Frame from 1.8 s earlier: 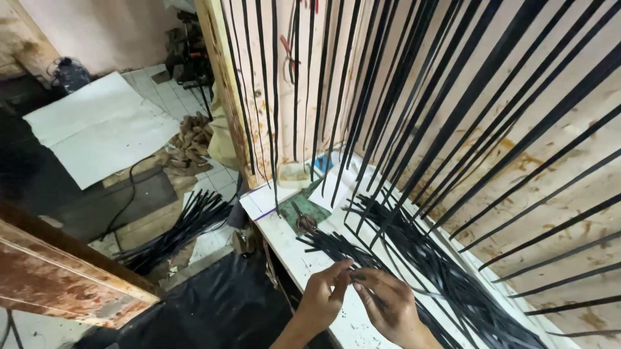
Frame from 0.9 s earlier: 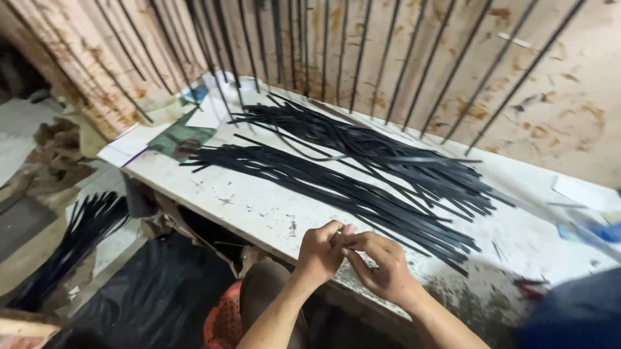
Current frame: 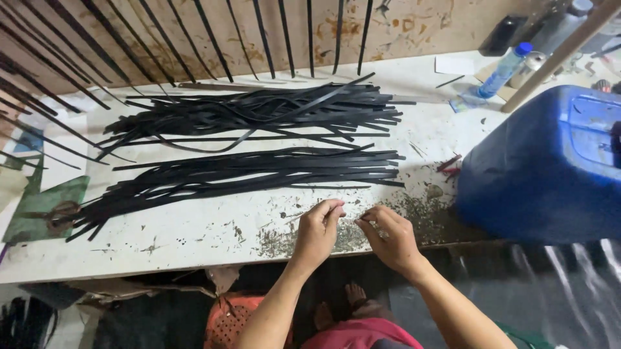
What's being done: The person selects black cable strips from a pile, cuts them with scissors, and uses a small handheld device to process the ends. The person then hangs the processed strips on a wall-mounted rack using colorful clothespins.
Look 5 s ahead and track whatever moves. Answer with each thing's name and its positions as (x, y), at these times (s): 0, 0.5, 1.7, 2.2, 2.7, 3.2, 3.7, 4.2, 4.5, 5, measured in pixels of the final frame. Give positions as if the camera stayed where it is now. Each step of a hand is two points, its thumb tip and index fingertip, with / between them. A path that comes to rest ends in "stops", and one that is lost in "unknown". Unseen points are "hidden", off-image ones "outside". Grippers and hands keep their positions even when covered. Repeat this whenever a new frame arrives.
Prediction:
black strip: (301, 187) (301, 187) (301, 187) (377, 150) (395, 140) (412, 141) (429, 146) (435, 149) (441, 140) (434, 137)
left hand: (340, 206)/(345, 204) (375, 160)/(378, 164) (355, 136)/(361, 131) (385, 138)/(384, 131) (401, 124)/(405, 117) (427, 127)/(430, 111) (440, 134)/(447, 122) (450, 137)/(459, 123) (455, 133)/(460, 114) (454, 125)/(456, 112)
right hand: (357, 220)/(362, 223) (392, 168)/(391, 168) (359, 180)/(359, 175) (385, 134)/(383, 136) (431, 130)/(436, 120) (454, 130)/(456, 121) (465, 134)/(469, 118) (471, 131)/(475, 127) (483, 122)/(477, 116) (474, 119)/(473, 117)

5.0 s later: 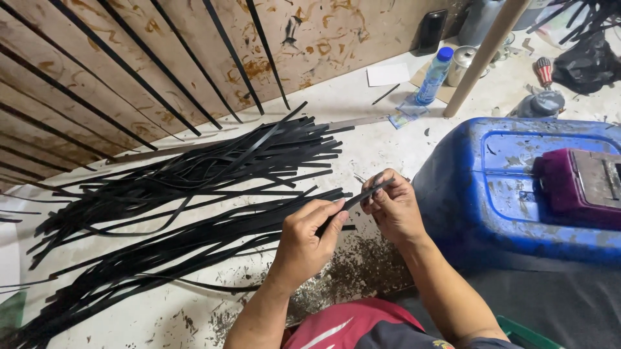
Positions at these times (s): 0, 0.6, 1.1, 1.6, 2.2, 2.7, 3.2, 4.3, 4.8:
black strip: (347, 206) (348, 204) (298, 198) (317, 225) (319, 236) (338, 242) (331, 240) (436, 243) (481, 220)
left hand: (345, 217)/(344, 201) (346, 217)/(344, 201) (278, 189)/(274, 178) (318, 231)/(314, 211) (302, 244)/(300, 241) (344, 251)/(339, 242) (315, 244)/(312, 245) (428, 241)/(431, 238) (486, 226)/(486, 215)
right hand: (375, 192)/(377, 186) (372, 193)/(365, 183) (336, 216)/(329, 209) (321, 233)/(318, 224) (367, 238)/(367, 226) (347, 252)/(345, 244) (374, 246)/(374, 240) (463, 266)/(454, 249) (526, 256)/(509, 231)

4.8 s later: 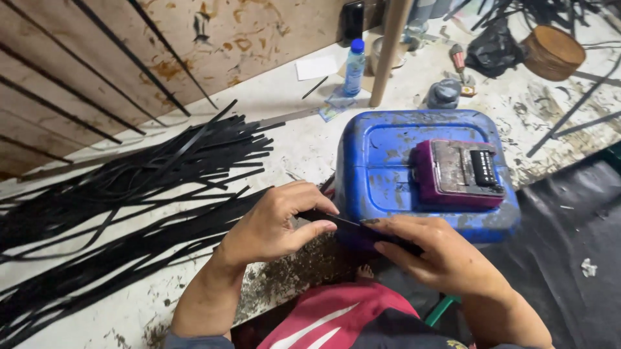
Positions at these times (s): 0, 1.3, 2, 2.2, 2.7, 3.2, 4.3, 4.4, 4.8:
black strip: (335, 220) (249, 230) (336, 258) (374, 274) (387, 308) (273, 329) outside outside outside
left hand: (337, 226)/(336, 216) (274, 248)/(274, 252) (340, 268)/(342, 267) (368, 281)/(371, 282) (377, 307)/(381, 304) (291, 323)/(293, 324) outside outside outside
right hand: (377, 250)/(366, 227) (276, 268)/(269, 261) (414, 288)/(395, 274) (461, 295)/(439, 284) (464, 319)/(444, 309) (338, 344)/(327, 333) outside outside outside

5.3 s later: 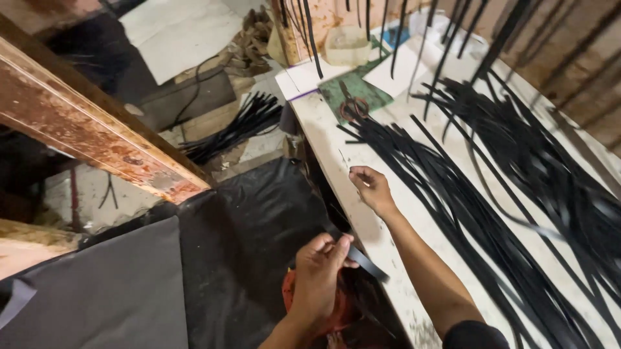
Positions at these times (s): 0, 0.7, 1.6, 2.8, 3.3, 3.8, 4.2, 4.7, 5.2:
black strip: (349, 249) (349, 199) (330, 191) (362, 208) outside outside outside outside outside
red-handled scissors: (350, 105) (350, 105) (347, 95) (439, 227) outside outside outside outside outside
left hand: (348, 237)/(338, 260) (351, 195)/(353, 200) (342, 196)/(345, 197) (376, 228)/(377, 204) outside outside outside outside outside
right hand: (351, 175)/(350, 173) (348, 137)/(351, 124) (344, 113)/(351, 112) (428, 254)/(440, 222) outside outside outside outside outside

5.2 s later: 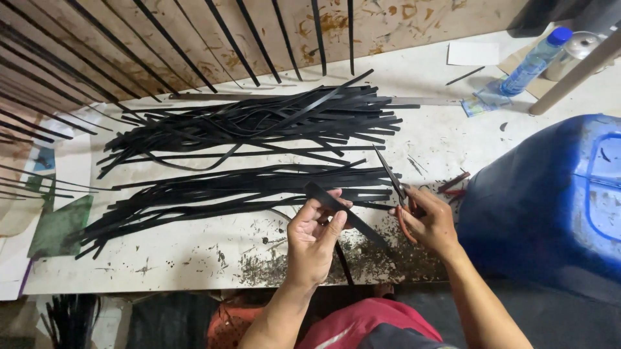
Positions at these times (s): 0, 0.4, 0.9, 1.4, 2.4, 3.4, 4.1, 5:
black strip: (330, 201) (330, 203) (333, 204) (336, 203) (343, 205) (368, 205) (406, 177) outside
red-handled scissors: (398, 189) (394, 230) (396, 234) (400, 235) (415, 162) (430, 144) stops
left hand: (345, 216)/(341, 194) (346, 218)/(342, 197) (348, 221)/(342, 200) (352, 222)/(345, 199) (357, 219)/(352, 202) (380, 215)/(378, 199) (419, 190)/(421, 169) outside
right hand: (398, 210)/(403, 188) (401, 256)/(399, 221) (403, 257)/(399, 224) (407, 260)/(401, 226) (411, 176)/(415, 165) (400, 155)/(401, 150) (459, 244)/(452, 242) outside

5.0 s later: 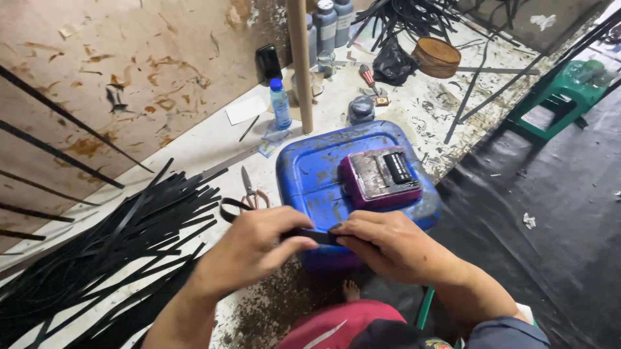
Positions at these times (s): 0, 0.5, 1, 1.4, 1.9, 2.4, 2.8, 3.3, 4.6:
black strip: (303, 234) (386, 174) (374, 168) (374, 166) (376, 168) (381, 168) (393, 165) (400, 162) (400, 164)
left hand: (316, 245)/(315, 229) (377, 180)/(381, 174) (363, 174)/(369, 170) (364, 171)/(370, 167) (365, 172)/(368, 166) (372, 171)/(374, 173) (385, 168)/(386, 173) (392, 166)/(395, 171) (393, 169)/(392, 174)
right hand: (343, 241)/(331, 235) (421, 165)/(421, 167) (402, 160)/(403, 162) (399, 158)/(401, 161) (403, 160)/(399, 160) (406, 160)/(408, 162) (423, 158)/(423, 161) (419, 155)/(418, 161) (434, 159)/(432, 163)

